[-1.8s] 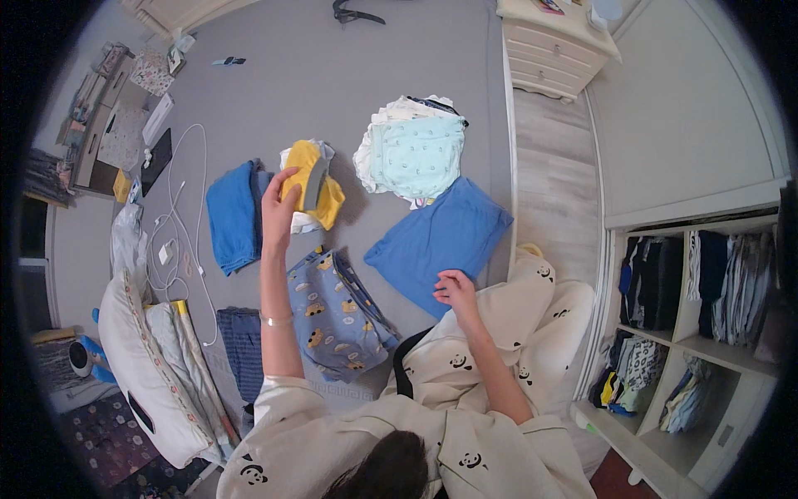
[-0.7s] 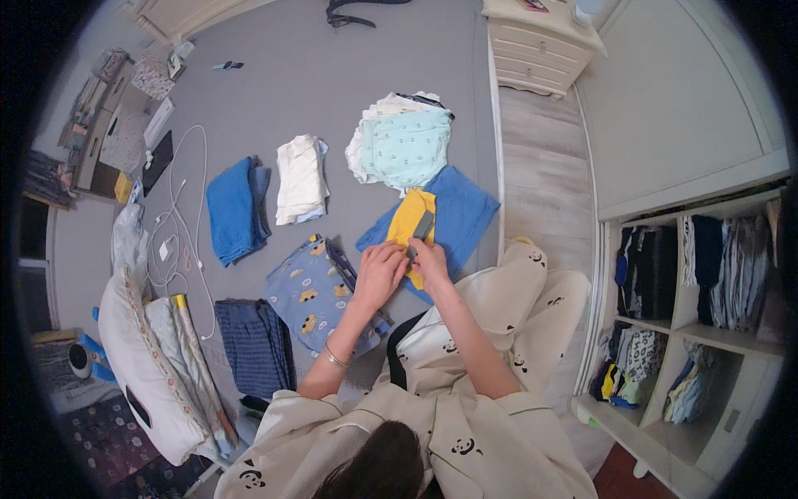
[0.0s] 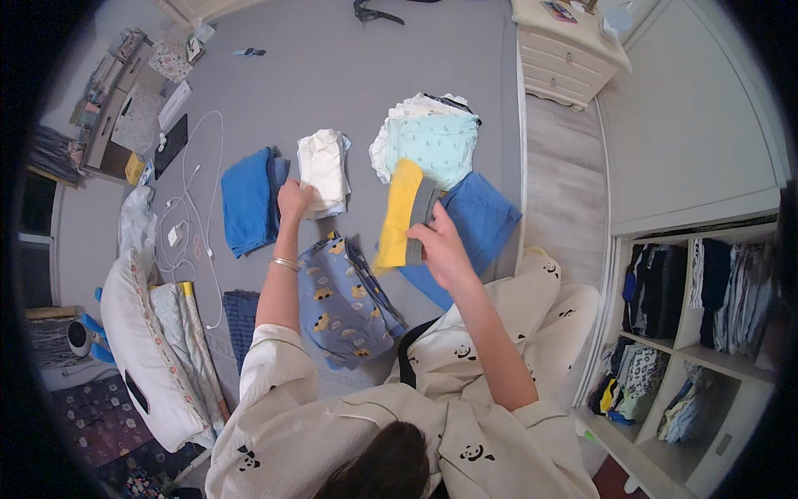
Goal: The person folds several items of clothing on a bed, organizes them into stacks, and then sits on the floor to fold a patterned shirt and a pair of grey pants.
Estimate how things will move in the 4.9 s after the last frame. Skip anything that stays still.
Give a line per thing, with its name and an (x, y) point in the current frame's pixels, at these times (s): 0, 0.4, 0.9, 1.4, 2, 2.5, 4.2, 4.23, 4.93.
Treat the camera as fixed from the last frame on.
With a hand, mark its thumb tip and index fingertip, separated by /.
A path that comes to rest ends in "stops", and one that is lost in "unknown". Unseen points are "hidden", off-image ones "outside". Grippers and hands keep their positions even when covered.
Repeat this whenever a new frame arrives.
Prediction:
yellow underwear with grey waistband: (407, 215) (430, 233) (429, 235) (449, 238) (400, 262) hidden hidden hidden hidden
cream white underwear: (323, 171) (334, 169) (344, 176) (418, 195) (440, 226) (483, 227) hidden hidden (518, 190)
light blue underwear: (332, 210) (332, 210) (332, 210) (332, 210) (332, 210) (326, 172) (519, 252) (524, 251) (503, 254)
left hand: (311, 189)/(299, 187) (306, 183)/(299, 181) (302, 183)/(290, 176) (423, 248)/(433, 220) (356, 208)/(355, 196) (311, 193)/(297, 193) (334, 190)/(323, 178) (338, 188)/(328, 175) (344, 176)/(335, 173)
right hand: (410, 230)/(412, 197) (463, 256)/(468, 237) (460, 258)/(466, 246) (463, 255)/(462, 243) (470, 233)/(466, 227) (492, 224)/(504, 224) (551, 214)/(542, 201) (550, 214)/(543, 201) (524, 234)/(522, 220)

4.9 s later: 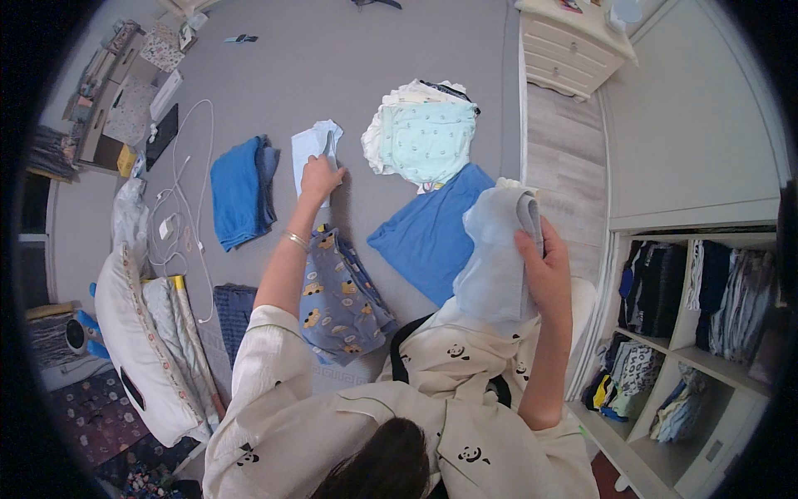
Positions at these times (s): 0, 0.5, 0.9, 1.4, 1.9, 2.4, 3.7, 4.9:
yellow underwear with grey waistband: hidden hidden hidden (531, 356) (592, 345) (581, 364) (419, 257) (298, 170)
cream white underwear: (514, 186) (525, 201) (525, 230) (524, 267) (524, 283) (494, 287) (477, 246) (347, 157)
light blue underwear: (496, 256) (499, 269) (484, 265) (487, 243) (480, 238) (449, 234) (494, 222) (344, 129)
light blue underwear: (315, 150) (314, 166) (365, 179) (458, 233) (449, 227) (427, 228) hidden hidden
left hand: (333, 167)/(324, 164) (287, 165)/(295, 158) (386, 235)/(400, 205) (461, 288)/(465, 263) (479, 300)/(481, 257) (442, 289)/(462, 257) (361, 254)/(368, 211) (351, 179)/(332, 157)
right hand: (519, 234)/(517, 218) (522, 246)/(518, 230) (507, 239)/(504, 222) (483, 264)/(484, 244) (490, 274)/(516, 227) (513, 278)/(538, 249) (475, 220)/(453, 210) (405, 167)/(396, 139)

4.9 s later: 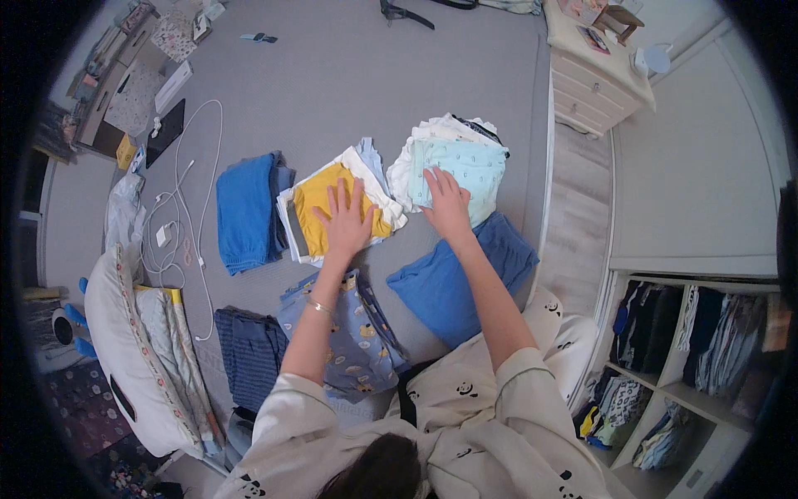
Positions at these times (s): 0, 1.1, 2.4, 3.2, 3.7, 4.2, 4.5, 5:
yellow underwear with grey waistband: (327, 208) (381, 231) stops
mint green patterned underwear: (464, 173) (479, 152) (331, 184) (317, 204) (328, 211) stops
white underwear with small colorful prints: (401, 175) (401, 175) (401, 175) (401, 175) (468, 149) (462, 165) (423, 234) (453, 233)
left hand: (371, 212)/(353, 185) (445, 171)/(437, 163) (303, 233)/(289, 195) (361, 214)/(347, 183) (450, 163)/(444, 144) (445, 210)/(443, 187) (391, 241)/(392, 221) (363, 213)/(363, 208)
right hand: (429, 204)/(424, 175) (469, 163)/(472, 157) (382, 187)/(377, 176) (437, 187)/(437, 174) (477, 157)/(481, 153) (485, 197)/(488, 183) (465, 203)/(458, 193) (526, 213)/(519, 191)

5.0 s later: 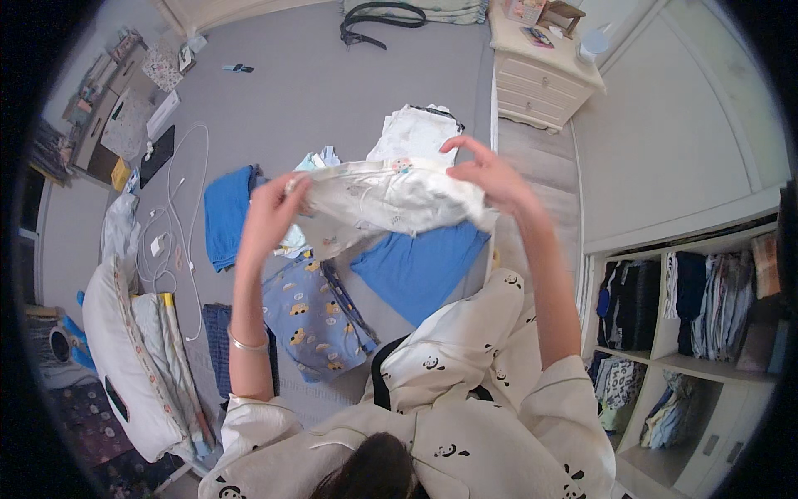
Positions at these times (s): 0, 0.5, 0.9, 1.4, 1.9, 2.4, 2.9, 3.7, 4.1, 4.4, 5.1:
white underwear with small colorful prints: (387, 200) (391, 254) (373, 302) (385, 272) (383, 277) (337, 233) (294, 175) (301, 200) stops
white underwear with faint grey print: (415, 135) (415, 135) (415, 135) (415, 135) (415, 135) (415, 135) (415, 135) (413, 148) (406, 158) (402, 148) (410, 163)
peace sign print underwear: (425, 188) (425, 188) (425, 188) (425, 188) (425, 188) (425, 188) (425, 188) (425, 188) (404, 203) stops
left hand: (310, 185)/(313, 185) (387, 277)/(376, 249) (381, 300)/(370, 289) (359, 300)/(343, 294) (368, 340)/(407, 316) (309, 258)/(302, 225) (282, 226)/(262, 201) (351, 215)/(337, 189) (378, 197)/(377, 181) (401, 180)/(400, 169) (392, 159)/(398, 147)
right hand: (449, 176)/(441, 160) (384, 261)/(387, 244) (391, 299)/(394, 287) (415, 264)/(420, 245) (416, 221)/(388, 206) (407, 230)/(372, 222) (330, 193)/(330, 172) (441, 161)/(460, 151) (443, 156)/(458, 145) (432, 153)/(437, 147) (446, 153)/(456, 148)

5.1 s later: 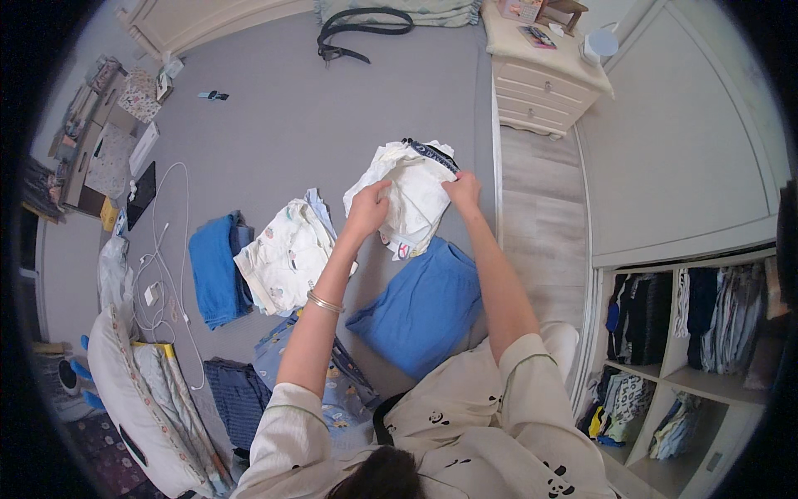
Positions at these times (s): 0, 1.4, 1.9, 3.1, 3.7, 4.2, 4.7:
white underwear with faint grey print: (405, 200) (290, 259) (294, 256) hidden hidden hidden hidden
peace sign print underwear: (403, 251) (406, 196) (410, 197) (297, 251) (296, 251) hidden hidden
cream underwear with black waistband: hidden hidden hidden (414, 193) (347, 181) (292, 255) (287, 256)
left hand: (384, 200)/(390, 184) (266, 287)/(252, 265) (269, 279)/(249, 263) (270, 290)/(259, 264) (273, 274)/(261, 264) (257, 275)/(253, 262) (255, 281)/(248, 254)
right hand: (445, 182)/(455, 175) (449, 175)/(461, 172) (448, 168)/(456, 167) (449, 176)/(461, 175) (356, 156)/(360, 149) (338, 242)/(342, 229) (327, 259)/(315, 240)

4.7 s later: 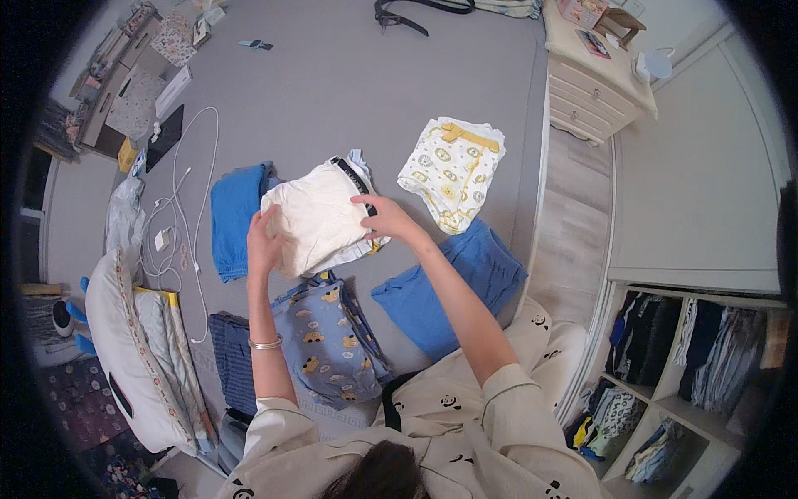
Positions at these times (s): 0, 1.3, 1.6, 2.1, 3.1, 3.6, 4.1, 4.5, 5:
white underwear with yellow print and trim: (453, 171) (386, 182) (304, 197) (329, 212) (324, 215) (324, 215) hidden hidden hidden
plain white underwear: hidden (449, 148) (449, 148) (461, 158) (459, 156) (298, 174) (329, 211) (324, 211) (322, 208)
pale greenish white underwear: hidden hidden hidden hidden hidden (454, 159) (454, 159) (454, 159) (449, 190)
left hand: (278, 238)/(274, 208) (357, 215)/(368, 211) (281, 221)/(280, 208) (299, 216)/(281, 195) (389, 240)/(382, 217) (273, 219)/(293, 202) (303, 228)/(286, 221) (275, 212)/(270, 223) (359, 222)/(347, 194)
right hand: (360, 224)/(349, 204) (400, 178)/(350, 160) (355, 181)/(324, 148) (424, 173)/(424, 158) (464, 169)/(460, 161) (317, 135)/(309, 142) (353, 195)/(356, 184) (433, 189)/(434, 168) (432, 204)/(432, 193)

